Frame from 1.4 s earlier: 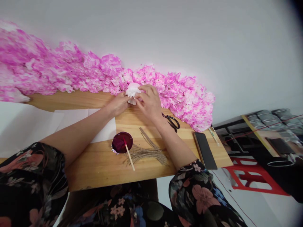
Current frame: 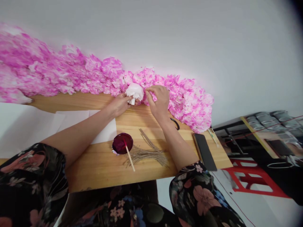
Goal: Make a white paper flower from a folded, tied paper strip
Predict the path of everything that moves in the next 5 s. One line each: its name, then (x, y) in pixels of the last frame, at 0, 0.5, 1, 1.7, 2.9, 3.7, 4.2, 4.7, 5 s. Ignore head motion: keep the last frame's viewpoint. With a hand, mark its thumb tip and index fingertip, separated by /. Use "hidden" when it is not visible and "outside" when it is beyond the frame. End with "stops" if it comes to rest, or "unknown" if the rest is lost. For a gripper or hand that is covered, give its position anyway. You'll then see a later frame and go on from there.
right hand: (147, 91)/(144, 91) (138, 96)/(139, 99) (140, 95)/(141, 95) (142, 97)/(141, 98) (138, 100)/(139, 103) (141, 98)/(142, 98) (144, 97)/(142, 99) (140, 99)/(139, 101) (146, 91)/(143, 88)

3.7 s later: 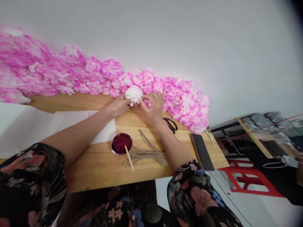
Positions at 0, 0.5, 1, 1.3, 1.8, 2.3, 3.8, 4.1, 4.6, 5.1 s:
white paper flower: (134, 95) (134, 96) (136, 96) (137, 96) (137, 96) (137, 96) (140, 100) stops
left hand: (138, 100)/(136, 99) (137, 101)/(135, 100) (138, 100)/(134, 100) (136, 99)/(134, 99) (137, 99)/(132, 102) (138, 100)/(134, 102) (140, 103)/(136, 105) stops
right hand: (140, 99)/(141, 99) (143, 98)/(141, 100) (139, 99)/(138, 102) (145, 92)/(142, 89) (153, 90)/(147, 90) (143, 96)/(141, 96) (143, 101)/(142, 100) (144, 102)/(141, 103) (141, 104)/(140, 99) (143, 103)/(143, 108)

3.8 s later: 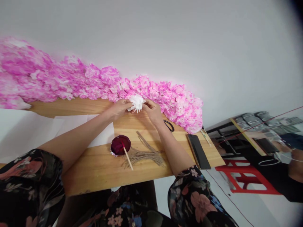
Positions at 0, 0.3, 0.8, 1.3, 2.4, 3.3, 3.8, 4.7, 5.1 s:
white paper flower: (137, 103) (136, 104) (136, 103) (136, 104) (136, 108) (138, 107) (137, 108) (135, 107) (134, 108)
right hand: (140, 104)/(139, 103) (141, 105)/(138, 106) (138, 106)/(137, 102) (140, 105)/(140, 110) (137, 108)/(137, 108) (140, 106)/(139, 108) (139, 107)/(138, 109) (141, 108)/(136, 108) (140, 110)/(138, 110)

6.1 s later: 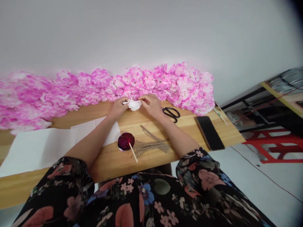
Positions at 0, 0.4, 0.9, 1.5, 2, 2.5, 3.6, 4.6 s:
right hand: (140, 100)/(137, 101) (139, 102)/(136, 103) (137, 105)/(135, 108) (139, 104)/(138, 105) (141, 100)/(138, 99) (140, 103)/(138, 102) stops

